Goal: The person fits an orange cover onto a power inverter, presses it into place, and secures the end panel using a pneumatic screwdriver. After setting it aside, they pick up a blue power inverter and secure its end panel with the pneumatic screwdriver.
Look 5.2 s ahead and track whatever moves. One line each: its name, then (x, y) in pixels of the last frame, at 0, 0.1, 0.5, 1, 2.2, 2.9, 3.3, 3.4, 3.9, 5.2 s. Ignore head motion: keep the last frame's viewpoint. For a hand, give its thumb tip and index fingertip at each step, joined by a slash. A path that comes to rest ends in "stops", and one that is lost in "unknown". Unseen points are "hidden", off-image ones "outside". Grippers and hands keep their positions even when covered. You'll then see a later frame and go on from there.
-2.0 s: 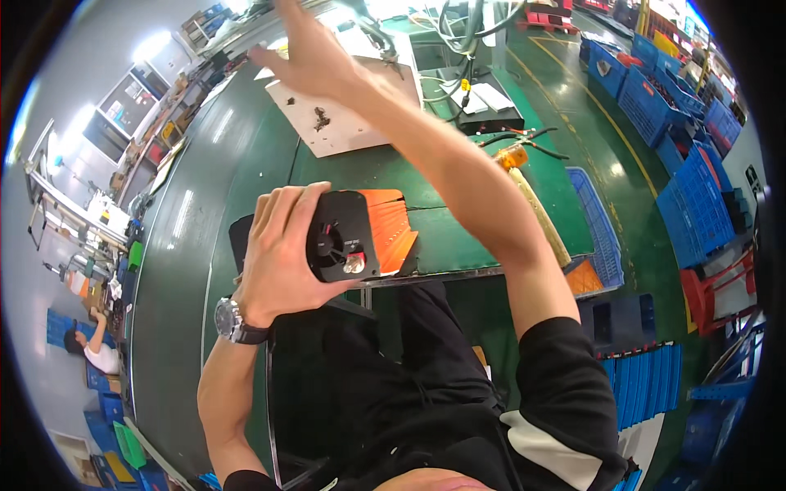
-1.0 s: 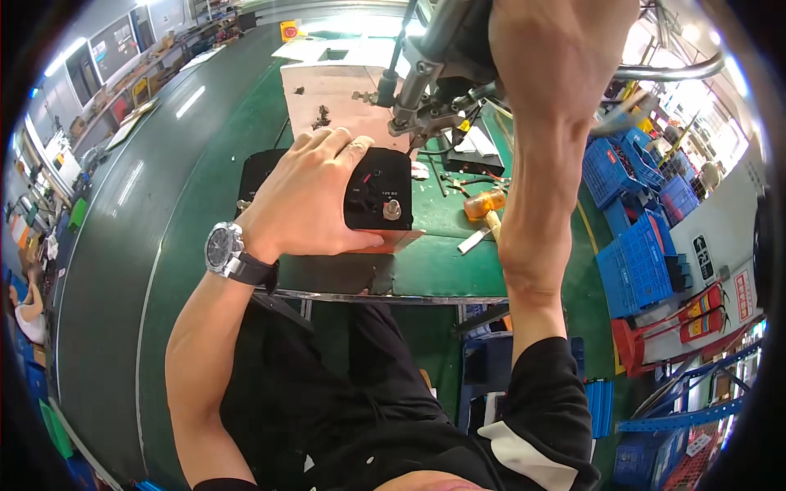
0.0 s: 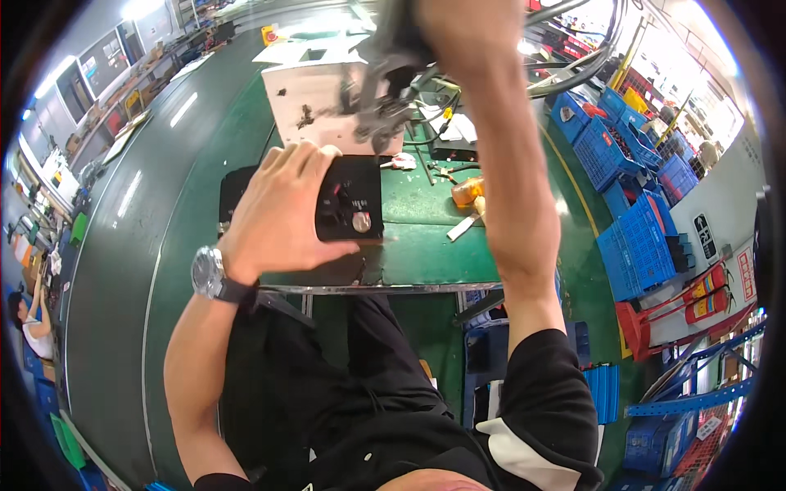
orange power inverter: (313, 206) (324, 251) (323, 306) (324, 297) (350, 251) (320, 241) (320, 174) (321, 175) (319, 181) (322, 174)
pneumatic screwdriver: (403, 52) (462, 47) (404, 45) (404, 45) (404, 45) outside (456, 25) (487, 14) (423, 24) outside
left hand: (355, 239)/(344, 152) (365, 277)/(353, 203) (345, 381)/(349, 375) (312, 393)/(281, 365) (413, 321)/(419, 288) (354, 274)/(351, 170) (354, 211)/(343, 126) (351, 214)/(344, 126) (353, 216)/(340, 125) (360, 195)/(320, 104)
right hand: outside outside (305, 168)/(299, 134) (283, 207)/(312, 207) (423, 255)/(434, 271) (393, 7)/outside (436, 2)/outside outside unknown

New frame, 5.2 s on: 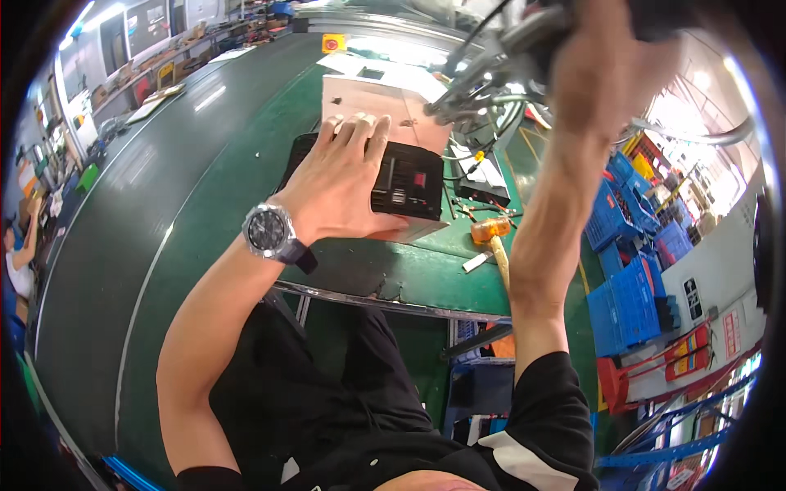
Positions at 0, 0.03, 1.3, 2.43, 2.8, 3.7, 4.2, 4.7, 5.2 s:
orange power inverter: (375, 184) (374, 183) (372, 191) (346, 209) (330, 263) (331, 246) (330, 233) (342, 190) (349, 185)
pneumatic screwdriver: (553, 43) (557, 33) (288, 8) outside (403, 46) (470, 51) (439, 38) outside (253, 8)
left hand: (404, 210)/(386, 121) (403, 212)/(384, 125) (412, 232)/(389, 157) (419, 240)/(391, 176) (389, 282)/(383, 262) (382, 270)/(383, 233) (385, 256)/(380, 207) (403, 226)/(387, 165) (412, 218)/(393, 157)
right hand: outside outside outside outside (382, 38)/(428, 14) (445, 22)/(501, 14) (428, 36)/(454, 27) outside outside

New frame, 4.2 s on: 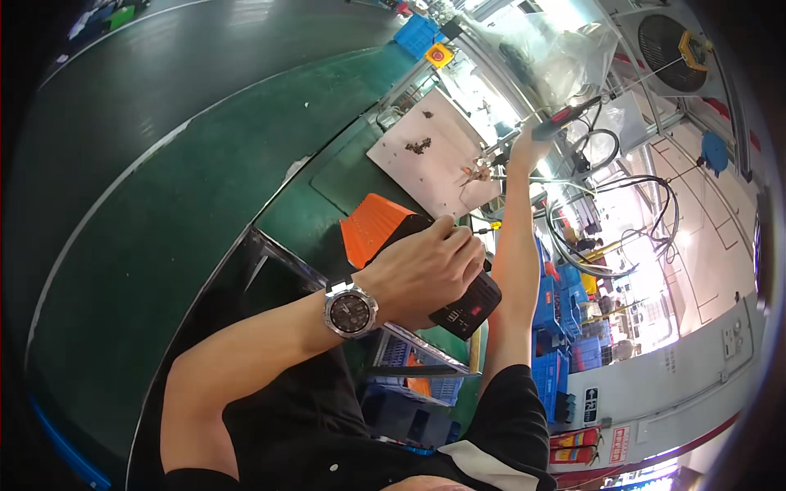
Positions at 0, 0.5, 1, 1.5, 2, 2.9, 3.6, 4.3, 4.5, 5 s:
orange power inverter: (399, 245) (418, 214) (425, 212) (426, 214) (426, 215) (357, 284) (336, 288) (324, 318) (328, 332) (285, 336)
pneumatic screwdriver: (538, 133) (622, 140) (623, 131) (612, 129) (587, 129) (558, 169) stops
left hand: (441, 290)/(464, 252) (462, 272)/(472, 217) (470, 269)/(478, 213) (475, 274)/(480, 206) (476, 274)/(479, 212) (361, 350)/(386, 329) (315, 282)/(291, 274) (308, 319)/(297, 291) (304, 330)/(301, 302) (214, 353)/(236, 319)
right hand: (526, 122)/(545, 127) (645, 108)/(664, 110) (611, 87)/(658, 81) (611, 82)/(649, 76) (609, 83)/(633, 73) (472, 255)/(484, 244) (371, 330)/(345, 325) (373, 337)/(350, 340) (374, 350)/(355, 354) (423, 342)/(358, 305)

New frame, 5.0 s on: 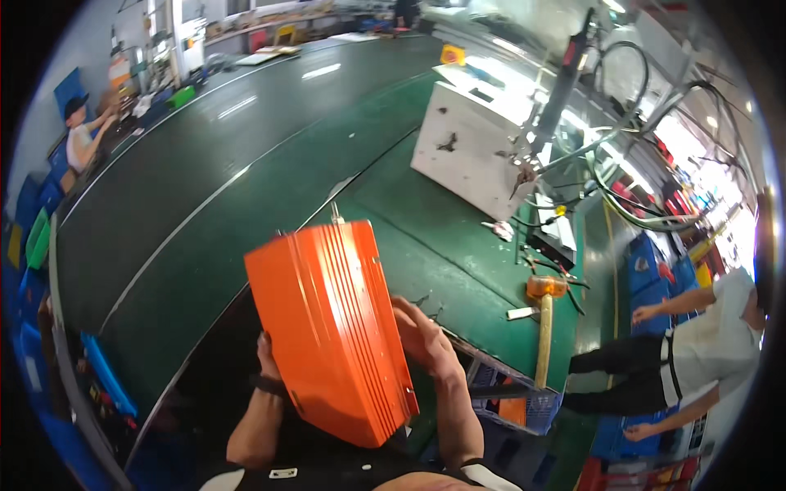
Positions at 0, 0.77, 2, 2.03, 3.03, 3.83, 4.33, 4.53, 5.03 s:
orange power inverter: (332, 331) hidden outside outside outside hidden hidden hidden hidden
blue power inverter: (103, 383) (103, 383) (103, 383) (103, 383) (103, 383) (98, 380) (104, 339) (172, 276) (436, 321)
black end panel with sockets: hidden hidden hidden hidden hidden hidden hidden (242, 206) (402, 426)
right hand: (439, 333)/(389, 298) (342, 264)/(335, 221) (371, 243)/(348, 199) (372, 243)/(349, 200) (361, 257)/(343, 216) (343, 263)/(332, 236) (327, 261)/(327, 239) (347, 247)/(347, 231) (462, 300)/(445, 283)

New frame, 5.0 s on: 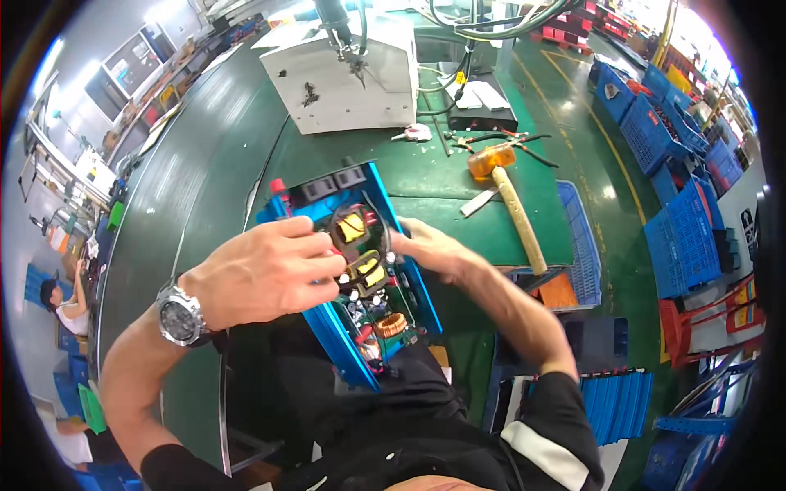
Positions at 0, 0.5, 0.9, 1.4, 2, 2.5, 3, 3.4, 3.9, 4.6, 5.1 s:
blue power inverter: (359, 273) (358, 199) (353, 185) (345, 226) (336, 225) stops
black end panel with sockets: (395, 387) (375, 295) (358, 288) (382, 316) (376, 308) (390, 299) (391, 309) (379, 293) (325, 256) (305, 257) (296, 253)
left hand: (307, 289)/(305, 287) (329, 221)/(333, 159) (326, 188)/(296, 118) (319, 227)/(335, 239) (316, 253)/(308, 272) (326, 305)/(323, 301) (335, 284)/(339, 266) (349, 310)/(334, 275) (343, 290)/(301, 242) (277, 261)/(283, 248) (271, 258)/(277, 245)
right hand: (376, 237)/(369, 225) (381, 210)/(410, 185) (376, 191)/(397, 164) (345, 182)/(364, 186) (355, 176)/(370, 164) (395, 305)/(383, 294) (403, 341)/(373, 317) (375, 310)/(354, 284) (333, 268)/(340, 284) (351, 284)/(345, 271) (348, 283)/(345, 273)

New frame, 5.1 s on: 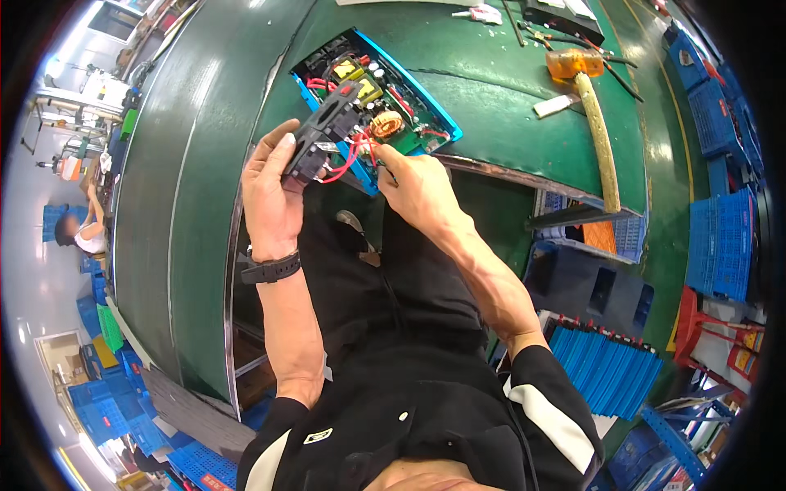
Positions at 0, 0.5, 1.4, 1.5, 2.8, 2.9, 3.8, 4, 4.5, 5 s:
blue power inverter: (375, 108) (375, 108) (375, 108) (375, 108) (375, 108) (375, 108) (375, 108) (380, 99) (383, 108) (429, 76)
black end panel with sockets: (323, 133) (336, 127) (346, 128) (344, 130) (360, 168) (360, 170) (379, 178) (422, 177) (380, 232) (296, 55)
left hand: (290, 138)/(299, 122) (300, 133)/(308, 119) (341, 135)/(347, 123) (342, 136)/(348, 124) (406, 184)/(392, 125) (404, 186)/(399, 128) (421, 187)/(396, 130) (424, 190)/(420, 145) (407, 219)/(396, 186) (352, 90)/(294, 1)
right hand: (385, 174)/(383, 161) (380, 160)/(388, 162) (402, 171)/(411, 198) (403, 171)/(412, 198) (425, 179)/(422, 186) (424, 179)/(420, 187) (460, 162)/(468, 176) (482, 105)/(491, 120) (454, 118)/(467, 113) (455, 55)/(482, 74)

